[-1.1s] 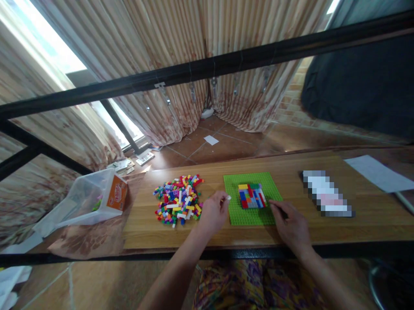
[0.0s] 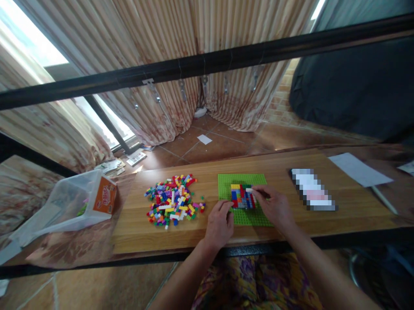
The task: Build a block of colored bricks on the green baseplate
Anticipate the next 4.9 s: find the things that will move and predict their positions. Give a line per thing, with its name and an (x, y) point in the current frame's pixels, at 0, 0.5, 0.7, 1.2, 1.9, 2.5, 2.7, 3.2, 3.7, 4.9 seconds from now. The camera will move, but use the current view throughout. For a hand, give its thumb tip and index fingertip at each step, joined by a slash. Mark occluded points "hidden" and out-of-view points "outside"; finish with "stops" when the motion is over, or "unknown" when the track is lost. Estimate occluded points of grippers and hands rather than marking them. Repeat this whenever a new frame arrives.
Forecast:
left hand: (230, 215)/(236, 206) (231, 215)/(236, 205) (231, 215)/(236, 205) (231, 215)/(236, 205) (231, 215)/(236, 205) (231, 215)/(236, 206) (231, 215)/(236, 206) (231, 216)/(236, 206) (234, 221)/(238, 209) (193, 209)/(191, 207)
right hand: (253, 191)/(251, 190) (253, 194)/(249, 193) (251, 193)/(249, 194) (249, 190)/(248, 193) (249, 191)/(247, 195) (251, 185)/(251, 181) (248, 183)/(246, 181) (245, 185)/(242, 187) (250, 188)/(244, 187) (250, 188)/(244, 187)

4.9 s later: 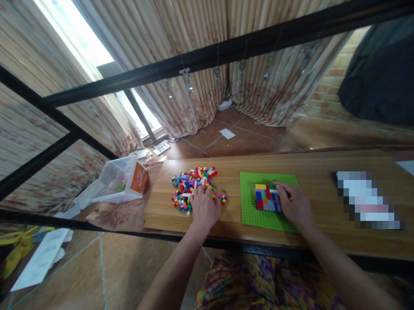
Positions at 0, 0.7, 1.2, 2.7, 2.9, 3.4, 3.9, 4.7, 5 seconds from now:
long yellow brick: hidden (236, 198) (270, 195) hidden hidden (273, 196) (272, 197) hidden hidden
left hand: (214, 199)/(213, 197) (233, 198)/(239, 196) (270, 198)/(273, 203) (272, 199)/(275, 201) (272, 198)/(275, 202) (276, 202)/(276, 200) (269, 205)/(270, 196) (272, 202)/(275, 201) (271, 202)/(274, 203)

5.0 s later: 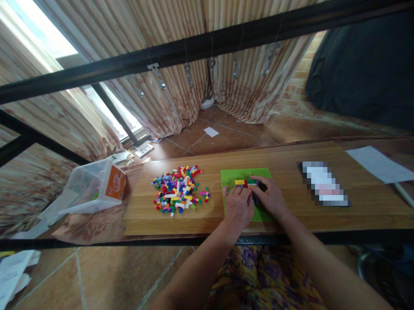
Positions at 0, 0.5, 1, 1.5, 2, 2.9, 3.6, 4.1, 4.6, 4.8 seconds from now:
magenta brick: (204, 194) (204, 194) (204, 194) (204, 194) (204, 194) hidden (231, 199) (238, 208) (225, 205) (225, 206)
left hand: (250, 196)/(252, 196) (252, 194)/(252, 196) (253, 194)/(252, 195) (252, 196)/(252, 195) (217, 206)/(221, 198) (202, 195)/(205, 194) (229, 202)/(233, 202) (236, 212)/(241, 211) (225, 208)/(228, 207) (224, 209)/(227, 209)
right hand: (251, 185)/(250, 179) (251, 186)/(247, 180) (250, 185)/(247, 180) (249, 184)/(245, 181) (259, 178)/(252, 179) (264, 203)/(259, 201) (235, 206)/(232, 202) (242, 211)/(236, 209) (260, 194)/(257, 193) (258, 190)/(257, 190)

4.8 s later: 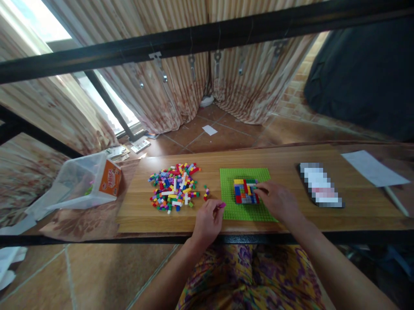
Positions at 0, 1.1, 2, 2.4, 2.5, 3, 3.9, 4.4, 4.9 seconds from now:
magenta brick: (223, 205) (223, 208) (223, 207) (224, 208) (224, 207) (224, 206) (216, 208) (210, 209) (212, 209)
small green brick: (205, 186) (205, 186) (205, 186) (205, 186) (205, 186) (205, 186) (205, 186) (229, 187) (254, 188)
left hand: (222, 208)/(225, 208) (222, 209)/(225, 209) (223, 209)/(226, 210) (224, 210)/(226, 210) (223, 210)/(226, 209) (224, 211)/(226, 208) (216, 212)/(219, 209) (210, 212)/(212, 209) (211, 211)/(213, 210)
right hand: (256, 189)/(255, 190) (255, 187)/(255, 191) (252, 185)/(256, 186) (249, 185)/(254, 187) (249, 184)/(254, 187) (244, 200)/(241, 199) (223, 199)/(217, 199) (204, 186)/(204, 189) (256, 191)/(252, 189)

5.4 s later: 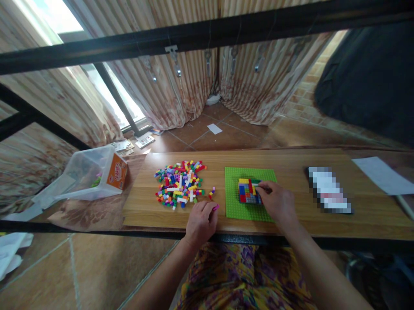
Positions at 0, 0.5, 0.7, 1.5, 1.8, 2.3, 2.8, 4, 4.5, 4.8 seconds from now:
magenta brick: (216, 208) (216, 207) (216, 208) (217, 207) (216, 206) (221, 205) (249, 213) (261, 190) stops
left hand: (216, 209)/(219, 208) (217, 210)/(219, 209) (217, 210)/(218, 209) (216, 209)/(219, 208) (216, 208)/(218, 206) (221, 208)/(224, 208) (246, 213)/(252, 213) (244, 214)/(249, 214) stops
right hand: (258, 186)/(257, 187) (264, 183)/(265, 184) (257, 183)/(260, 182) (255, 183)/(258, 182) (256, 182)/(257, 183) (282, 194)/(278, 194) (254, 217)/(247, 213) (261, 192)/(261, 191) (265, 191)/(262, 190) (264, 182)/(262, 187)

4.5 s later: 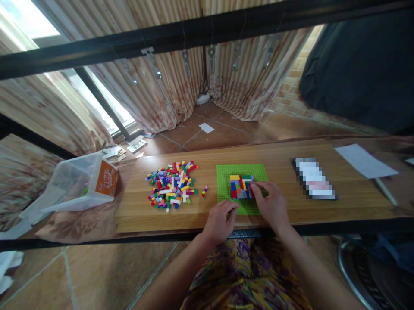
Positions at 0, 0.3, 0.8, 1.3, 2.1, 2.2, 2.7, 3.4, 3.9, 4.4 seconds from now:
small orange and blue brick piece: (204, 193) (204, 193) (204, 193) hidden hidden hidden (223, 199) (257, 192) (252, 179) (251, 179)
left hand: (236, 210)/(242, 210) (236, 209)/(241, 211) (236, 210)/(241, 211) (213, 202)/(217, 198) (204, 195)/(207, 189) (204, 194)/(208, 189) (219, 202)/(222, 198) (229, 209)/(231, 204) (215, 203)/(217, 202) (216, 204)/(218, 202)
right hand: (254, 185)/(252, 185) (253, 177)/(253, 182) (249, 179)/(250, 181) (249, 177)/(251, 183) (258, 179)/(254, 183) (258, 180)/(254, 183) (238, 199)/(234, 193) (259, 193)/(256, 192) (252, 180)/(250, 180) (254, 179)/(251, 178)

